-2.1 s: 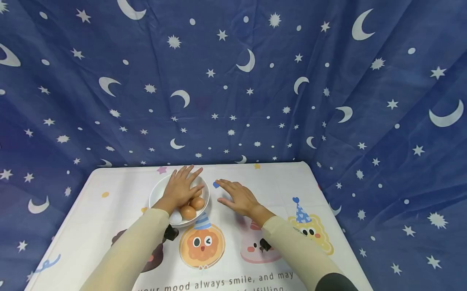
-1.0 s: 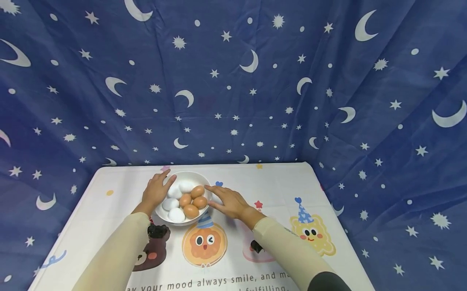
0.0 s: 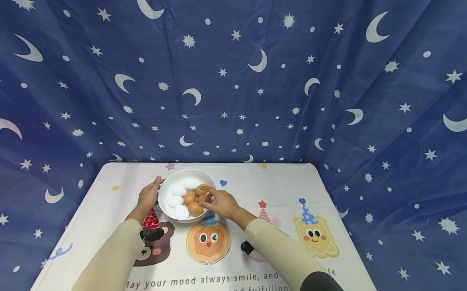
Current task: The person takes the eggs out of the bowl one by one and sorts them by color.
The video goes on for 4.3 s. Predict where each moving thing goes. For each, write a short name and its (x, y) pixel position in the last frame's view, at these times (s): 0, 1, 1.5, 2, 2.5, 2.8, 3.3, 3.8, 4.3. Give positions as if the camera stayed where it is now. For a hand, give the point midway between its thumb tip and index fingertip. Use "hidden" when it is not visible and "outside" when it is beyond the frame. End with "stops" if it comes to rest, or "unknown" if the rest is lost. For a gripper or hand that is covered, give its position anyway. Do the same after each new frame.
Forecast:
right hand: (200, 195) (199, 196) (201, 197) (194, 201) (194, 203) stops

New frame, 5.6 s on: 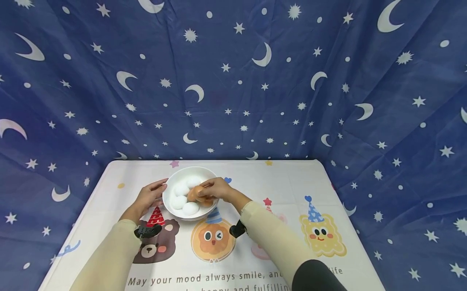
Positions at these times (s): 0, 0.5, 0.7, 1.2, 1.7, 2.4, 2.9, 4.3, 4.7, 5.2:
brown egg: (196, 193) (207, 186) (211, 182) (224, 179) (236, 181) (244, 182) stops
right hand: (197, 192) (205, 184) (210, 180) (222, 177) (234, 178) (243, 179) (244, 181) (248, 179) (249, 175) (227, 173)

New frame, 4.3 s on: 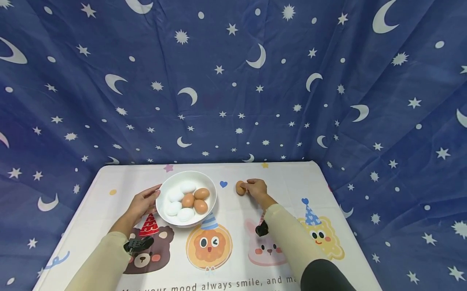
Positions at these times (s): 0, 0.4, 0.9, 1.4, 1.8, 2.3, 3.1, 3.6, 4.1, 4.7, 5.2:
right hand: (244, 182) (245, 178) (223, 177) (202, 185) (196, 189) (197, 189) (195, 191) stops

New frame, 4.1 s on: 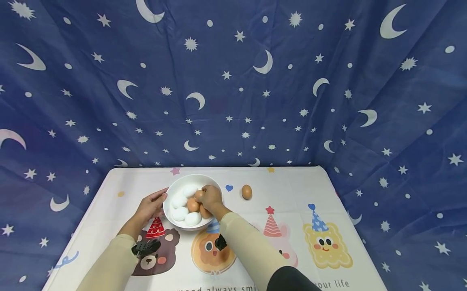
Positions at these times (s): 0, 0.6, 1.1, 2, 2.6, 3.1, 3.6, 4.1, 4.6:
brown egg: (200, 196) (199, 196) (199, 195) (201, 192) (212, 190) (244, 178) (260, 182) (261, 190) (261, 192)
right hand: (198, 194) (198, 193) (198, 193) (199, 191) (210, 187) (241, 175) (258, 178) (261, 185) (260, 187)

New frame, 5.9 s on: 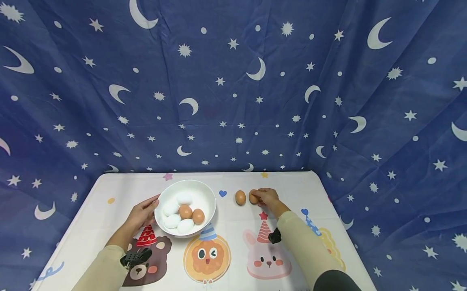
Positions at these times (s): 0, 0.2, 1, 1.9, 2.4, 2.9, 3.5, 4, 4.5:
right hand: (255, 191) (257, 188) (232, 185) (193, 208) (192, 211) (191, 216) stops

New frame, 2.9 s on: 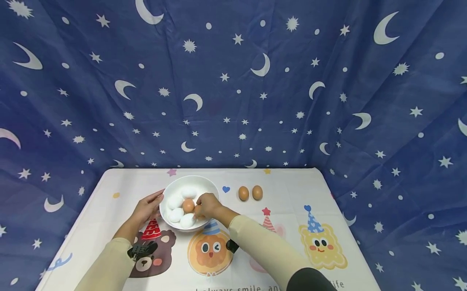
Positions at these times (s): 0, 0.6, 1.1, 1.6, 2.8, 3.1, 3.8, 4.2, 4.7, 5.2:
brown egg: (200, 212) (198, 211) (198, 212) (197, 210) (194, 203) (195, 202) (205, 202) (219, 198) (246, 183) (267, 181)
right hand: (195, 211) (195, 211) (194, 211) (194, 210) (191, 202) (193, 202) (203, 201) (217, 195) (244, 180) (265, 178)

